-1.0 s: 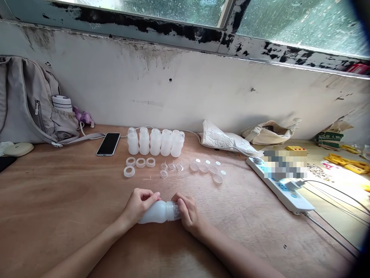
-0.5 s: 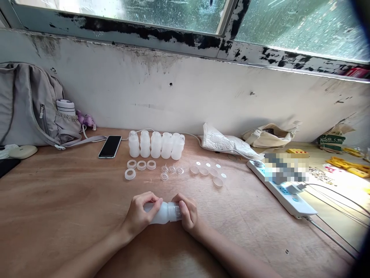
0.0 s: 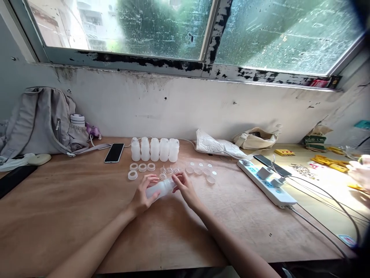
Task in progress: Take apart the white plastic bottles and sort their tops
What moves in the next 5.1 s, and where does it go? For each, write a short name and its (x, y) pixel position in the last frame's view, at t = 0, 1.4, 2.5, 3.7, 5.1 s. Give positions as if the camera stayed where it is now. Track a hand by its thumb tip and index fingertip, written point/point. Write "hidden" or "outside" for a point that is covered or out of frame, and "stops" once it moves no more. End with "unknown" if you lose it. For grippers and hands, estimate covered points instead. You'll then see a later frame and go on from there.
white plastic baby bottle with clear cap: (160, 188) (181, 147) stops
white plastic screw ring: (132, 175) (132, 175) (133, 174) (155, 189) (159, 193)
clear silicone nipple: (163, 176) (163, 176) (163, 176) (158, 185) (159, 192)
left hand: (158, 190)/(159, 181) (150, 185)/(155, 180) (138, 177)/(136, 169) (158, 191)/(161, 180) (159, 190)/(159, 190)
right hand: (174, 176)/(175, 177) (180, 137)/(182, 135) (167, 182)/(164, 175) (163, 187)/(162, 181) (161, 188)/(160, 187)

